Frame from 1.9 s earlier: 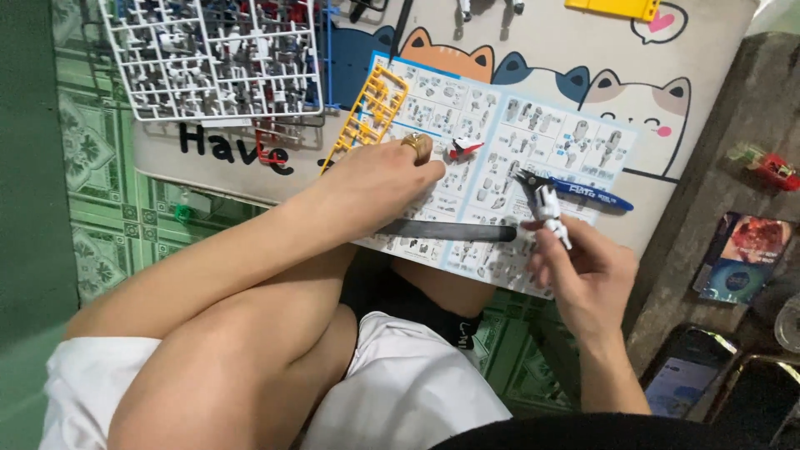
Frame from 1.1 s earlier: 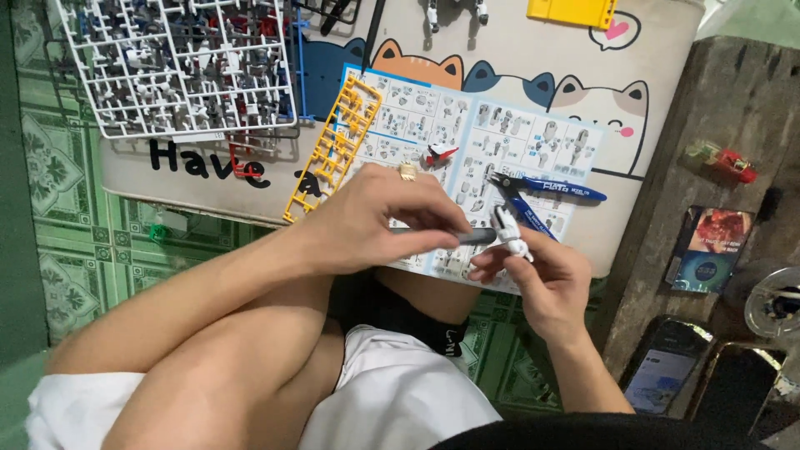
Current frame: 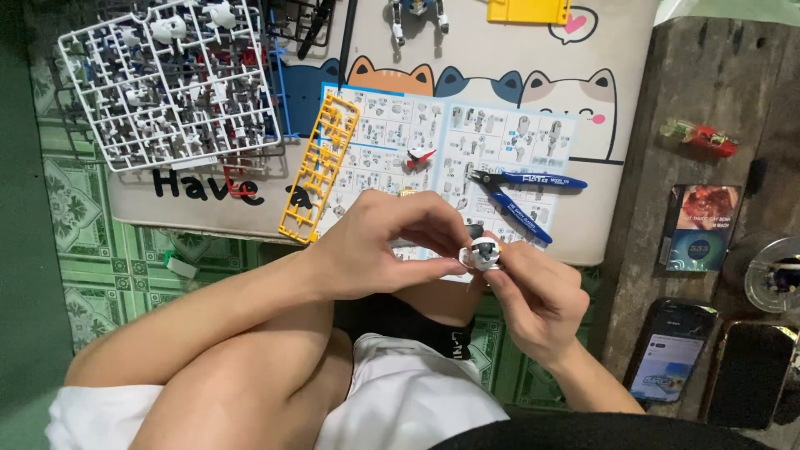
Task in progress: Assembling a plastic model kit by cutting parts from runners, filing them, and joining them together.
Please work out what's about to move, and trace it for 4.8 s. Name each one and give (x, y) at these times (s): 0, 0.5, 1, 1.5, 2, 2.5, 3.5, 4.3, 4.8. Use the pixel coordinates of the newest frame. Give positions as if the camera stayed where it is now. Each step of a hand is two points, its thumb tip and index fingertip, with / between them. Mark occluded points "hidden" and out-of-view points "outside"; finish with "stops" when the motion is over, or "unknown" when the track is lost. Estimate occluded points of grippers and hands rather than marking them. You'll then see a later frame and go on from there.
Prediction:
white and grey model limb assembly: (482, 254) (469, 257) (458, 270) (459, 272) (454, 272) (454, 273) (454, 273) (451, 277) (474, 260)
left hand: (459, 268)/(467, 241) (458, 272)/(467, 240) (456, 292)/(475, 266) (455, 294)/(475, 271) (453, 295)/(472, 269) (451, 296)/(470, 268) (451, 296)/(470, 268) (448, 299)/(467, 272) (454, 276)/(463, 248)
right hand: (491, 270)/(486, 244) (484, 272)/(470, 254) (482, 283)/(458, 277) (487, 280)/(461, 275) (480, 282)/(457, 276) (480, 283)/(459, 274) (479, 282)/(458, 275) (476, 286)/(454, 278) (468, 280)/(464, 260)

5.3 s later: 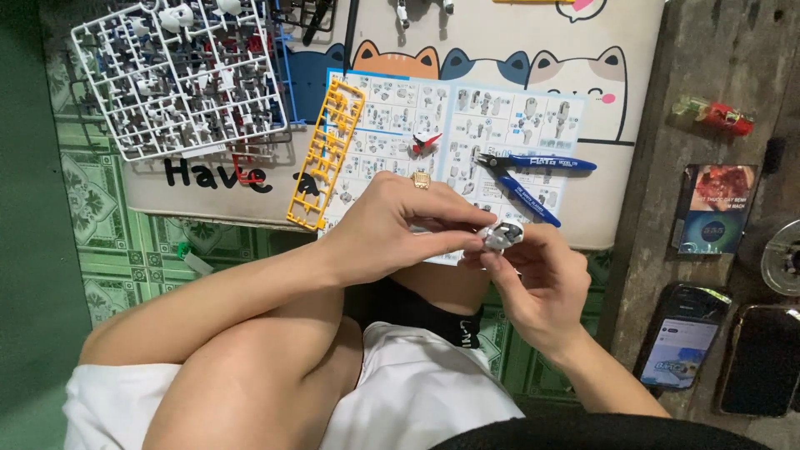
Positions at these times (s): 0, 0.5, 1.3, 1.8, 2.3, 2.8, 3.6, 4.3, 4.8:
white and grey model limb assembly: (501, 236) (504, 239) (499, 249) (497, 253) (494, 255) (497, 256) (535, 292) (527, 281) (502, 264)
left hand: (475, 244)/(490, 218) (477, 251)/(491, 227) (473, 260)/(483, 242) (473, 262)/(481, 244) (471, 264)/(480, 243) (472, 267)/(481, 246) (476, 311)/(492, 284) (461, 299)/(474, 273) (455, 292)/(466, 268)
right hand: (488, 248)/(495, 233) (493, 249)/(494, 235) (490, 258)/(491, 238) (496, 260)/(495, 240) (491, 264)/(490, 243) (493, 267)/(490, 246) (520, 303)/(517, 273) (505, 291)/(523, 261) (489, 281)/(494, 241)

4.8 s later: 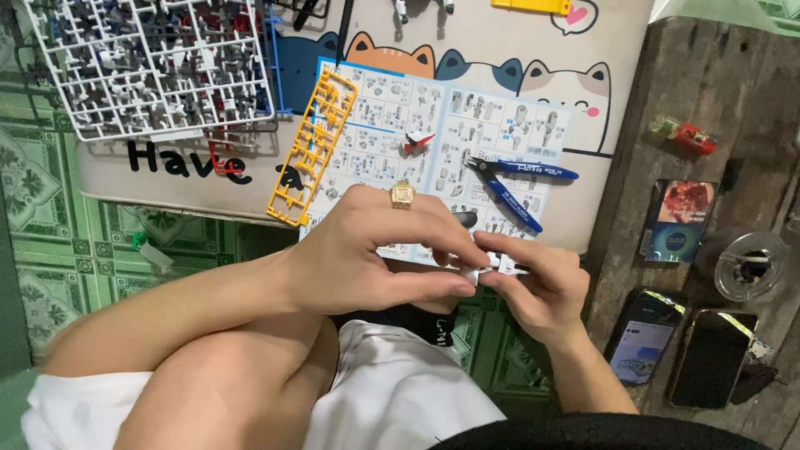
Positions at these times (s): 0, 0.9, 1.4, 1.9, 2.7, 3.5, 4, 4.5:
white and grey model limb assembly: (499, 265) (482, 270) (503, 270) (499, 273) (496, 280) (487, 272) (487, 273) (486, 278)
left hand: (461, 293)/(475, 269) (455, 269)/(472, 250) (461, 280)/(480, 260) (464, 279)/(482, 259) (468, 283)/(481, 271) (460, 279)/(477, 265) (459, 277)/(473, 265) (457, 280)/(471, 268)
right hand: (479, 281)/(485, 241) (460, 284)/(479, 249) (486, 289)/(493, 257) (488, 287)/(495, 265) (483, 284)/(487, 261) (474, 289)/(491, 278) (474, 289)/(488, 281) (468, 298)/(488, 285)

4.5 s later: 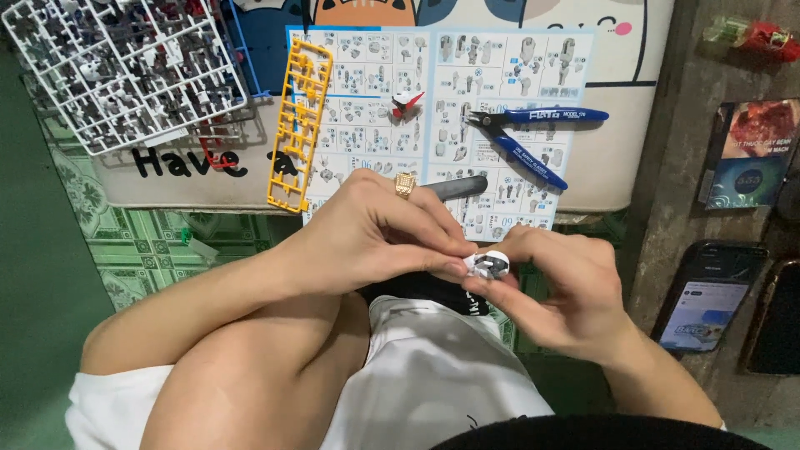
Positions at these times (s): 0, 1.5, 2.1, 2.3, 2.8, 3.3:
white and grey model limb assembly: (489, 265) (497, 244) (484, 277) (485, 275) (499, 301) (489, 278)
left hand: (451, 270)/(466, 256) (460, 251)/(478, 231) (459, 297)/(495, 266) (465, 304)/(499, 272) (461, 332)/(496, 287) (464, 303)/(489, 257)
right hand: (472, 287)/(492, 272) (501, 256)/(497, 235) (493, 299)/(481, 268) (495, 305)/(480, 272) (521, 306)/(490, 295) (516, 270)/(481, 248)

